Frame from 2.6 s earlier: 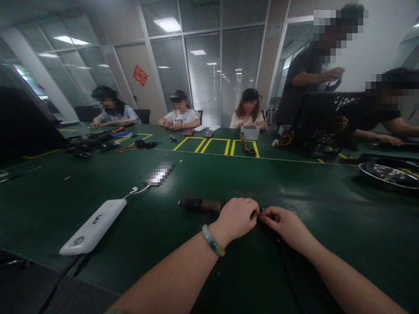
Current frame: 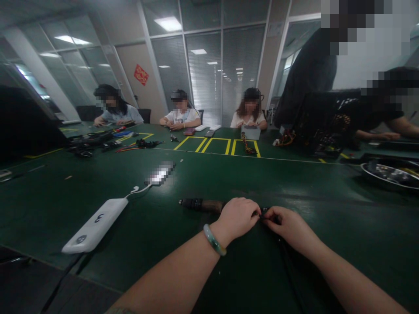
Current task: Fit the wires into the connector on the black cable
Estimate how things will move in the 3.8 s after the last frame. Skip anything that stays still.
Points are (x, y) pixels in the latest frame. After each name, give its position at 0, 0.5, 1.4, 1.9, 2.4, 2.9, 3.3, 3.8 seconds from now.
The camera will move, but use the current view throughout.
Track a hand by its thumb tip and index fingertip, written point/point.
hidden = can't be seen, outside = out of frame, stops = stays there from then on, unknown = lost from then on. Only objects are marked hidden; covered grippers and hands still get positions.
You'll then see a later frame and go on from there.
right hand: (267, 221)/(266, 222) (267, 218)/(266, 219) (269, 212)/(268, 211) (267, 218)/(265, 218) stops

